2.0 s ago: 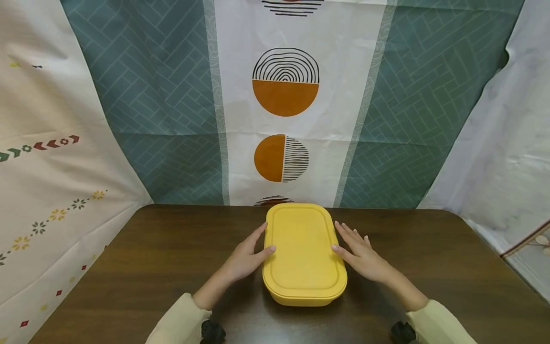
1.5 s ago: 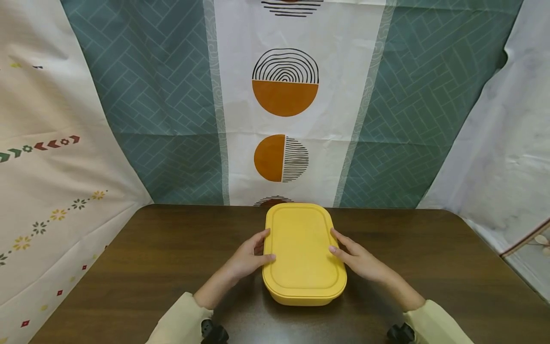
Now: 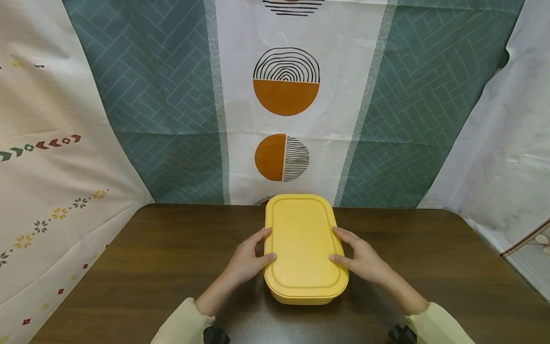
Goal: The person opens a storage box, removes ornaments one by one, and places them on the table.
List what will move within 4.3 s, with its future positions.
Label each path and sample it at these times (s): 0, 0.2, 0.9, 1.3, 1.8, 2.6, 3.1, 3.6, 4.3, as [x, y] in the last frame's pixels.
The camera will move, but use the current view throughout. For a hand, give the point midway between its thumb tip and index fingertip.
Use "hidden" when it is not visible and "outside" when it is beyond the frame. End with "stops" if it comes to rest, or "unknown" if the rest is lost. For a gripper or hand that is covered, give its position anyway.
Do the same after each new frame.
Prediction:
yellow plastic lid: [304, 244] [305, 241] [328, 244] [353, 244] [385, 250] [403, 256] [398, 261] [392, 262] [390, 265]
left hand: [271, 242] [271, 241] [296, 237] [322, 236] [354, 241] [372, 248] unknown
right hand: [330, 242] [331, 241] [352, 239] [379, 238] [409, 245] [424, 253] [421, 255] [416, 258] [415, 257]

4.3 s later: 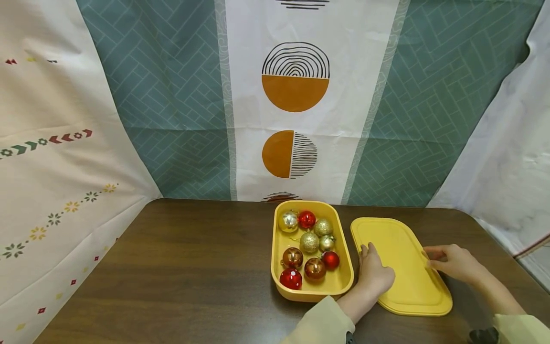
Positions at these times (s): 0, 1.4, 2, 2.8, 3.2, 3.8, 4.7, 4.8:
shiny bronze ball ornament: [293, 258] [293, 258] [293, 258] [294, 258] [294, 258] [287, 242] [246, 224] [249, 226]
left hand: [377, 257] [308, 243] [295, 250] [290, 261] [292, 263] [288, 241] [243, 221] [245, 222]
right hand: [424, 258] [339, 242] [336, 247] stops

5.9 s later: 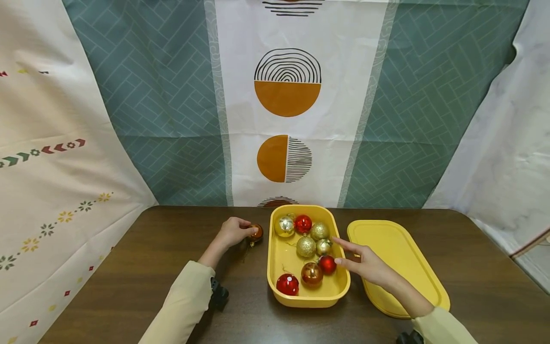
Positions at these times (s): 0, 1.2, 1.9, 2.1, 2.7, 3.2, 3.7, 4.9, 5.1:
shiny bronze ball ornament: [312, 274] [312, 274] [312, 274] [312, 274] [312, 274] [312, 274] [311, 274] [295, 250] [281, 242]
left hand: [251, 228] [259, 233] [248, 230] [247, 230] [282, 238] [309, 265] [312, 271] [293, 249] [278, 241]

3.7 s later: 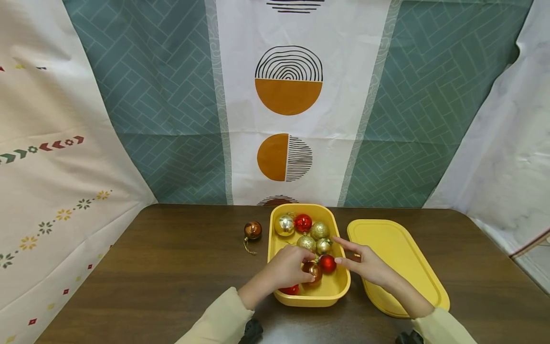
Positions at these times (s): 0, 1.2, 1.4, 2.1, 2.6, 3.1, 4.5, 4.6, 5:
shiny bronze ball ornament: [311, 273] [295, 250] [281, 241] [251, 240] [248, 246] stops
left hand: [312, 270] [293, 249] [278, 240] [247, 240] [244, 246] [245, 248] [266, 253] [272, 257] [289, 271]

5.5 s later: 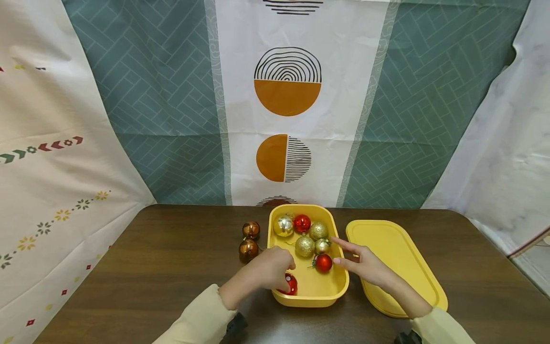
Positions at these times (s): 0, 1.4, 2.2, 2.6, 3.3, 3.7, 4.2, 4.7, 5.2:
red polka-dot ball ornament: [287, 285] [285, 262] [249, 264] [248, 272] [244, 274] [244, 275] [254, 269] stops
left hand: [281, 281] [284, 259] [247, 262] [245, 271] [241, 275] [240, 274] [262, 255] [305, 253] [308, 242]

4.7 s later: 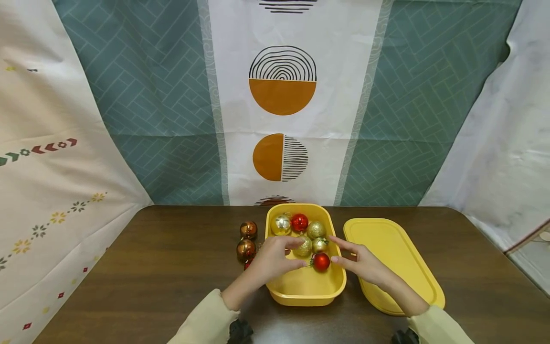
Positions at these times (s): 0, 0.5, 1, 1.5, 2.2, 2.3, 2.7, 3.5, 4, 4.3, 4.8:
gold glitter ball ornament: [302, 246] [302, 246] [302, 245] [302, 245] [288, 241] [283, 241] [257, 247] [240, 291] stops
left hand: [302, 252] [305, 242] [302, 244] [302, 244] [286, 238] [280, 239] [253, 247] [239, 291] [237, 298] stops

